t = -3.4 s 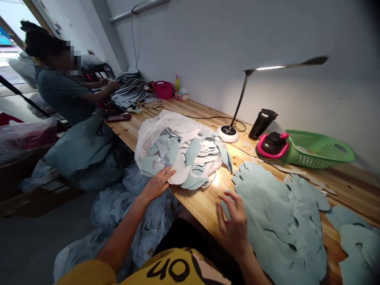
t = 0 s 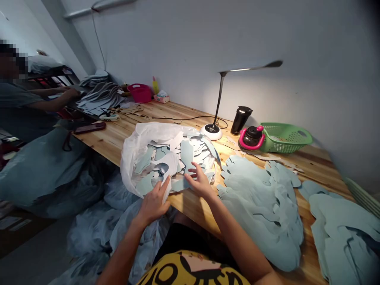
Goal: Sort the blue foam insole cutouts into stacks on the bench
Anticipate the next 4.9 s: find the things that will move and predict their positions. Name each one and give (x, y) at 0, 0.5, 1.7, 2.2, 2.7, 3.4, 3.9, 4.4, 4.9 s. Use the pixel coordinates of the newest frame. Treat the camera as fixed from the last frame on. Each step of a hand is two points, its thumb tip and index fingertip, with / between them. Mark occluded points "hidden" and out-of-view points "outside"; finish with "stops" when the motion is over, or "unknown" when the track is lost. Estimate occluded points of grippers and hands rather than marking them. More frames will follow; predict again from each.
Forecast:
curved blue foam cutout: (166, 173) (162, 188) hidden hidden hidden hidden hidden hidden hidden
bundle of blue foam cutouts: hidden hidden hidden hidden (201, 145) (187, 131) (184, 103) (180, 161) (180, 182)
left hand: (166, 201)/(169, 175) (148, 197)/(163, 198) (169, 162)/(172, 158) (172, 132)/(173, 128) (206, 150)/(202, 142) (186, 127)/(184, 125) (171, 82)/(168, 83) unknown
right hand: (185, 176)/(189, 162) (195, 168)/(197, 154) unknown

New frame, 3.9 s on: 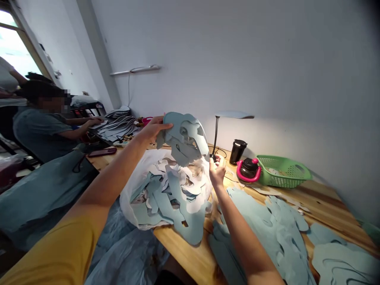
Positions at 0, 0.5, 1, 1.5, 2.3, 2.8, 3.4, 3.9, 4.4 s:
bundle of blue foam cutouts: (184, 139) (176, 190) (175, 213) (171, 209) stops
small bunch of blue foam cutouts: hidden hidden hidden hidden (194, 212) (199, 213) (203, 203) (199, 215) (198, 205)
right hand: (211, 159)/(213, 155) (193, 178)/(199, 169) (196, 184)/(195, 180) (192, 190)/(189, 182) (188, 185)/(189, 181) (191, 187)/(193, 184) (195, 183)/(197, 184) (189, 187)/(191, 188) (192, 184)/(194, 185)

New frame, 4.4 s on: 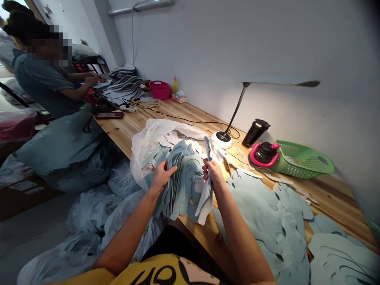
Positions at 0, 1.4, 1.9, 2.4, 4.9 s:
bundle of blue foam cutouts: (178, 180) (173, 183) (181, 178) (180, 177) (192, 177)
small bunch of blue foam cutouts: (207, 182) (200, 190) (214, 186) (207, 185) (233, 204)
left hand: (177, 166)/(173, 165) (169, 162)/(169, 163) (187, 170)/(181, 163) (181, 172)/(173, 164) (185, 181)/(189, 173)
right hand: (203, 162)/(204, 162) (200, 163)/(204, 163) (220, 165)/(222, 163) (209, 165)/(211, 165) (242, 174)/(243, 184)

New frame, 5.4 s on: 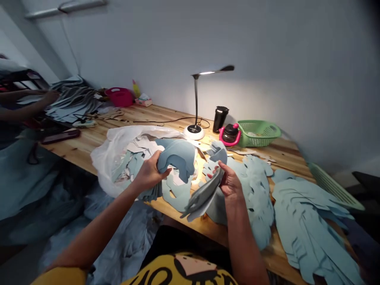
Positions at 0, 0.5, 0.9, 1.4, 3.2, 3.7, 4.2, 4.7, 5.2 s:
bundle of blue foam cutouts: (172, 160) (189, 162) (195, 164) (168, 169) (184, 185) (178, 178) (172, 171) (155, 157) (167, 171)
small bunch of blue foam cutouts: (208, 188) (231, 193) (239, 201) (214, 203) (199, 178) (218, 201) (256, 206) (230, 211) (230, 211)
left hand: (172, 168)/(164, 161) (189, 172)/(179, 163) (191, 173)/(182, 162) (171, 168)/(165, 166) (190, 177)/(183, 168) unknown
right hand: (219, 162)/(220, 165) (246, 171)/(245, 177) (253, 177)/(248, 178) (228, 175)/(228, 178) (193, 181)/(196, 177) (226, 183)/(224, 182) (275, 200)/(259, 191) (242, 232)/(239, 237) (231, 214)/(230, 231)

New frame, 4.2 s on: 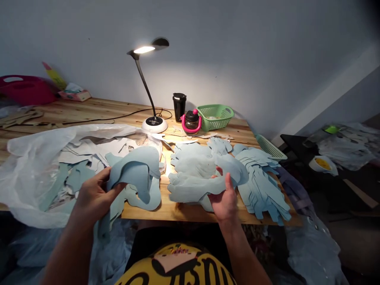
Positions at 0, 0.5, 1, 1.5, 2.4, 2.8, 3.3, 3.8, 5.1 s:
large stack of blue foam cutouts: (199, 168) (199, 168) (199, 168) (199, 168) (199, 168) (199, 168) (205, 172) (208, 163) (206, 162)
bundle of blue foam cutouts: (128, 174) (100, 163) (126, 176) (123, 169) (272, 175) (263, 180) stops
small bunch of blue foam cutouts: (211, 182) (194, 194) (194, 194) (194, 194) (194, 194) (194, 194) (210, 193) (209, 172) (197, 176)
left hand: (125, 182)/(122, 173) (99, 173)/(97, 176) (130, 182)/(120, 182) (132, 175)/(125, 175) (197, 209)/(202, 200) (193, 195)/(200, 188) (196, 208)/(207, 200) (198, 186)/(207, 170) (168, 141)/(169, 139)
right hand: (229, 171)/(219, 168) (210, 207)/(209, 212) (201, 195)/(202, 210) (194, 211)/(193, 217) (262, 168)/(264, 175) (247, 182)/(253, 175) (218, 210)/(230, 192) (220, 193)/(231, 187) (200, 196)/(196, 198)

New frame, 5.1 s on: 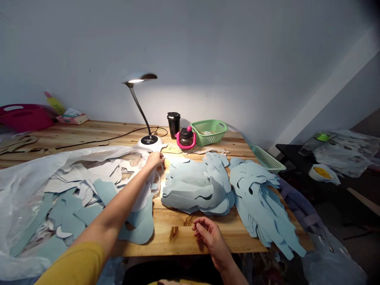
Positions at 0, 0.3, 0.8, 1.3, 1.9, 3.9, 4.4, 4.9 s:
large stack of blue foam cutouts: (197, 186) (197, 186) (197, 186) (197, 186) (197, 186) (196, 201) (169, 154) (156, 153)
curved blue foam cutout: (161, 158) (151, 146) (199, 207) (196, 208) hidden hidden hidden hidden
curved blue foam cutout: hidden hidden (157, 149) (157, 149) (188, 203) hidden hidden hidden
left hand: (163, 160)/(164, 158) (156, 155)/(157, 144) (174, 194)/(181, 191) unknown
right hand: (197, 223)/(193, 224) (195, 219)/(192, 221) (217, 196)/(219, 198) (211, 219)/(229, 209) (208, 225)/(206, 216) (203, 208)/(215, 202) (180, 164)/(183, 141) (160, 155)/(163, 145)

